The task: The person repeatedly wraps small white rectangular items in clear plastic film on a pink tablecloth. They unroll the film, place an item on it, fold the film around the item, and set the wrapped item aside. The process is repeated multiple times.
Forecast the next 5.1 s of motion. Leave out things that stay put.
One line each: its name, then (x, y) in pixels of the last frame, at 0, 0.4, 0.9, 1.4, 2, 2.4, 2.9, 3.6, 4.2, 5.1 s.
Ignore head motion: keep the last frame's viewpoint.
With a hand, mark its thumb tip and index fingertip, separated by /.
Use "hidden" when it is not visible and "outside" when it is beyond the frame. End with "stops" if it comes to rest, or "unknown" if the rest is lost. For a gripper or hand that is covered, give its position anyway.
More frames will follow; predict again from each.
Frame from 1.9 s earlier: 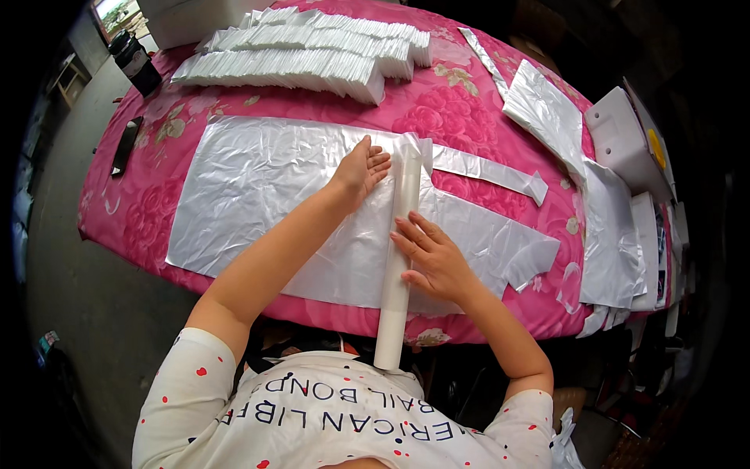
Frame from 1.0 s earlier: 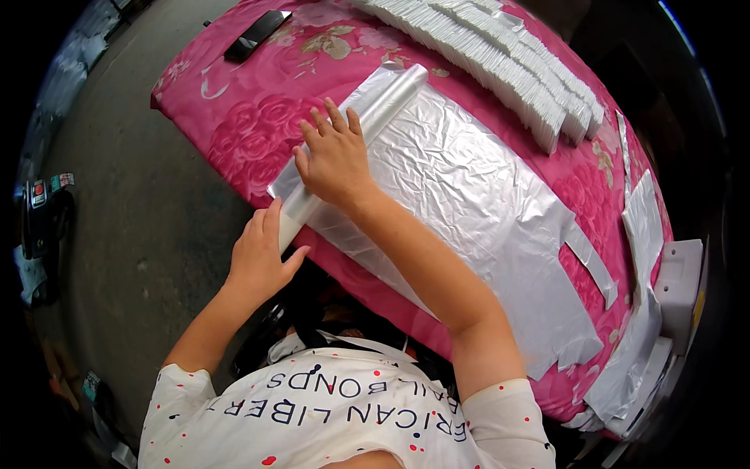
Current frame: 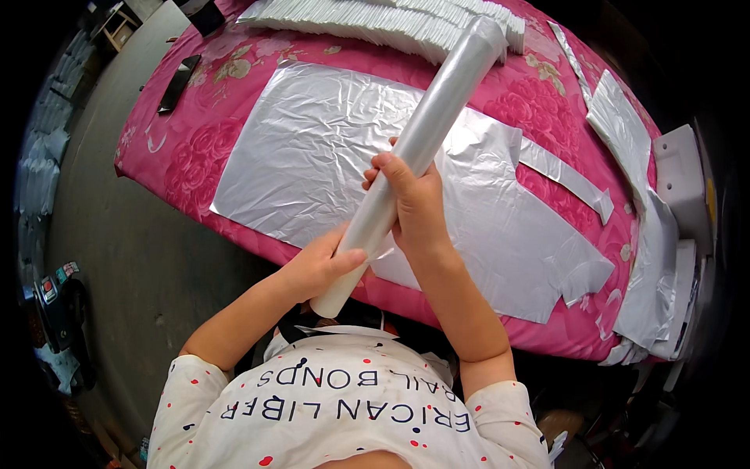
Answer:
cream plastic pipe: (408, 164) (392, 241) (372, 263) (373, 276) (431, 231) (428, 232) (529, 175) (463, 140) stops
thin white plastic sheet: (424, 135) (426, 221) (406, 242) (503, 213) (428, 208) (433, 201) (429, 214) (423, 214) (420, 224) (426, 197)
left hand: (365, 250)/(379, 232) (353, 286)/(365, 292) (332, 315)/(348, 313) (285, 337)/(302, 323) (405, 261)/(423, 230) (398, 326)/(420, 270) (398, 330)/(427, 281) (388, 309)/(418, 291) (381, 288)/(410, 260) (415, 264)/(420, 211)
right hand: (380, 154)/(390, 139) (482, 145)/(479, 142) (469, 188)/(470, 199) (565, 171)/(561, 174) (473, 145)/(474, 152) (473, 169)/(477, 145) (526, 198)/(536, 169) (472, 156)/(469, 125) (427, 268)/(416, 242) (436, 220)/(448, 205)

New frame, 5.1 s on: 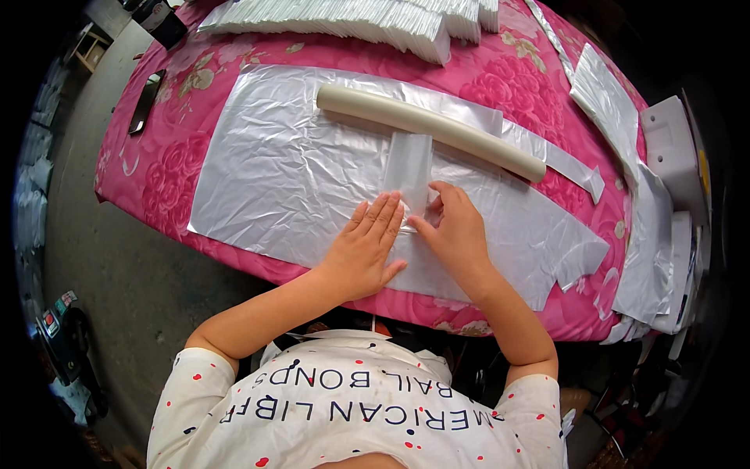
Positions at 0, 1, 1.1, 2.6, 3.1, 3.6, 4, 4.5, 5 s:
cream plastic pipe: (434, 127) (434, 127) (434, 127) (434, 127) (434, 127) (434, 127) (434, 132) (445, 153) (451, 200)
thin white plastic sheet: (404, 193) (400, 220) (400, 216) (397, 202) (468, 125) (509, 80) (508, 91) stops
left hand: (400, 263)/(400, 208) (382, 273)/(391, 231) (383, 268)/(389, 228) (375, 271)/(378, 232) (315, 316)/(318, 310) (338, 302)/(352, 280) (346, 293)/(358, 270) (403, 282)/(422, 249) (456, 282)/(469, 227)
right hand: (417, 216)/(429, 199) (423, 236)/(416, 231) (422, 232)/(417, 229) (388, 204)/(393, 170) (308, 309)/(297, 286) (519, 89)/(520, 91) (507, 142)/(529, 126) (481, 230)/(498, 201) (556, 268)/(576, 252)

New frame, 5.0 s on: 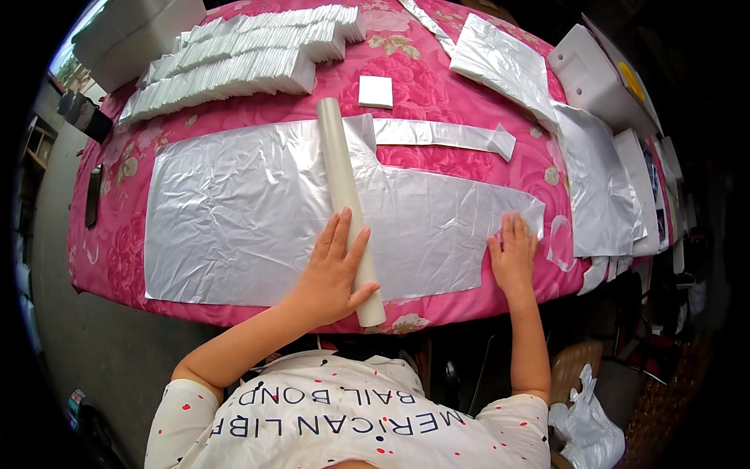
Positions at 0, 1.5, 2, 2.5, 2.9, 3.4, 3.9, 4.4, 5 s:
cream plastic pipe: (348, 211) (336, 219) (336, 219) (419, 222) (555, 260) (358, 242) (372, 242) stops
left hand: (373, 285)/(365, 231) (198, 207)/(181, 176) unknown
right hand: (491, 239)/(508, 215) (512, 157)/(517, 146) (455, 160)/(469, 139) (415, 274)/(436, 218) (539, 278)/(570, 250) (355, 295)/(376, 243) (548, 232)/(553, 223) (520, 232)/(528, 233) (347, 299)/(349, 280)

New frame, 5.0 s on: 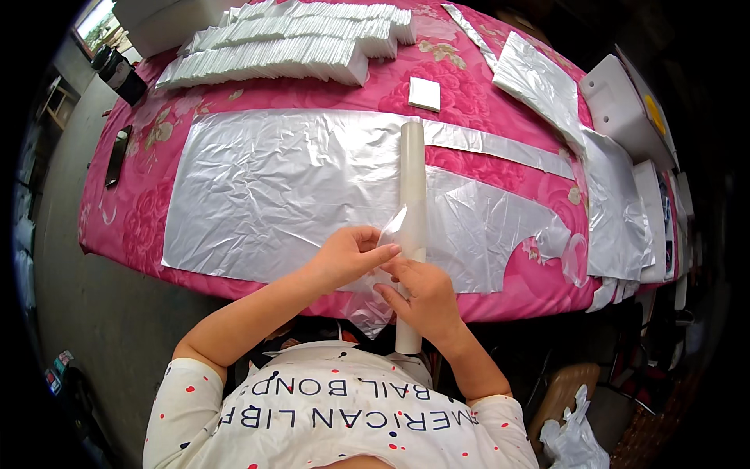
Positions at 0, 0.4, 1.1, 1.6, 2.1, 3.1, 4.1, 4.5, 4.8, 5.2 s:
cream plastic pipe: (412, 234) (412, 234) (412, 234) (412, 234) (405, 235) (402, 237) (410, 235) (410, 235) (410, 237) (319, 223)
thin white plastic sheet: (340, 199) (341, 197) (341, 197) (342, 197) (333, 203) (337, 196) (335, 188) (284, 196) (304, 192) (299, 202)
left hand: (395, 250)/(391, 245) (373, 247)/(368, 229) (381, 245)/(382, 232) (356, 241)/(361, 233) (197, 195)/(200, 179) (389, 242)/(391, 203) (397, 244)/(399, 204) (389, 230)/(385, 186) (375, 141)/(388, 149) (224, 147)/(251, 142)
right hand: (382, 287)/(386, 268) (382, 294)/(364, 272) (419, 256)/(423, 248) (567, 281)/(565, 277) (391, 326)/(406, 323) (410, 146)/(406, 176) (251, 173)/(250, 167) (277, 231)/(271, 182) (418, 246)/(415, 212) (256, 322)/(233, 289)

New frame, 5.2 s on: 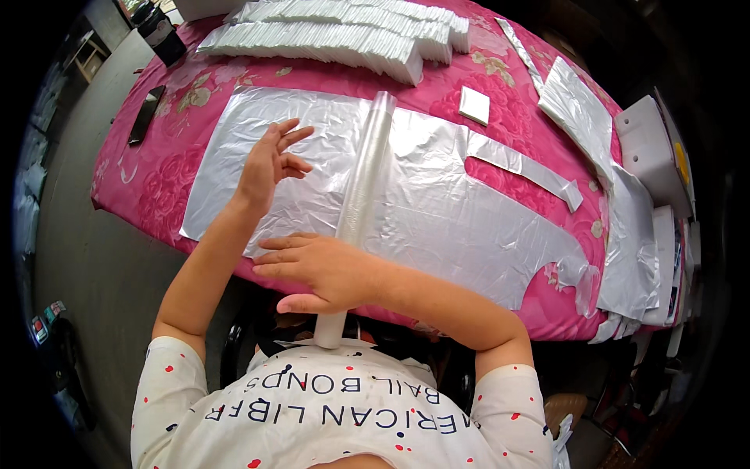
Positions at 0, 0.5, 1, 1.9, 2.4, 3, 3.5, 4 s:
cream plastic pipe: (356, 217) (248, 195) (244, 176) (348, 248) (331, 270) (303, 324) (413, 251) (448, 149)
thin white plastic sheet: (346, 193) (245, 172) (240, 142) (367, 226) (356, 246) (472, 211) (427, 216) (424, 211)
left hand: (271, 122)/(299, 123) (200, 265)/(195, 242) (208, 280)/(255, 249) (300, 312)/(315, 310) (281, 315)/(312, 327) (245, 354)/(261, 346) (384, 286)/(408, 256) (395, 340)/(412, 290)
right hand: (282, 311)/(259, 271) (204, 199)/(203, 177) (217, 152)/(227, 142) (431, 137)/(428, 134) (418, 180)/(420, 191) (536, 164)/(533, 169) (463, 151)/(464, 157) (451, 204)/(450, 182)

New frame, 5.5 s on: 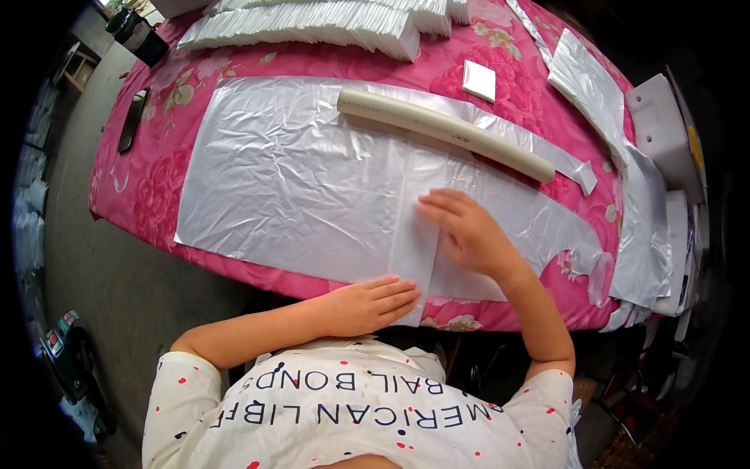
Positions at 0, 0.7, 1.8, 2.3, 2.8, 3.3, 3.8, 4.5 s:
thin white plastic sheet: (416, 223) (427, 229) (422, 196) (423, 191) (417, 245) (418, 204) stops
left hand: (386, 320)/(414, 303) (404, 266)/(410, 222) (412, 262)/(415, 216) (401, 240)/(407, 231) (390, 268)/(407, 238) (399, 214)/(386, 169) (435, 250)/(427, 185) (406, 256)/(397, 196)
right hand: (450, 231)/(424, 206) (437, 243)/(435, 236) (431, 230)/(428, 198) (451, 213)/(432, 192) (436, 251)/(430, 240) (431, 210)/(435, 227) (430, 207)/(433, 224) (419, 221)/(432, 195)

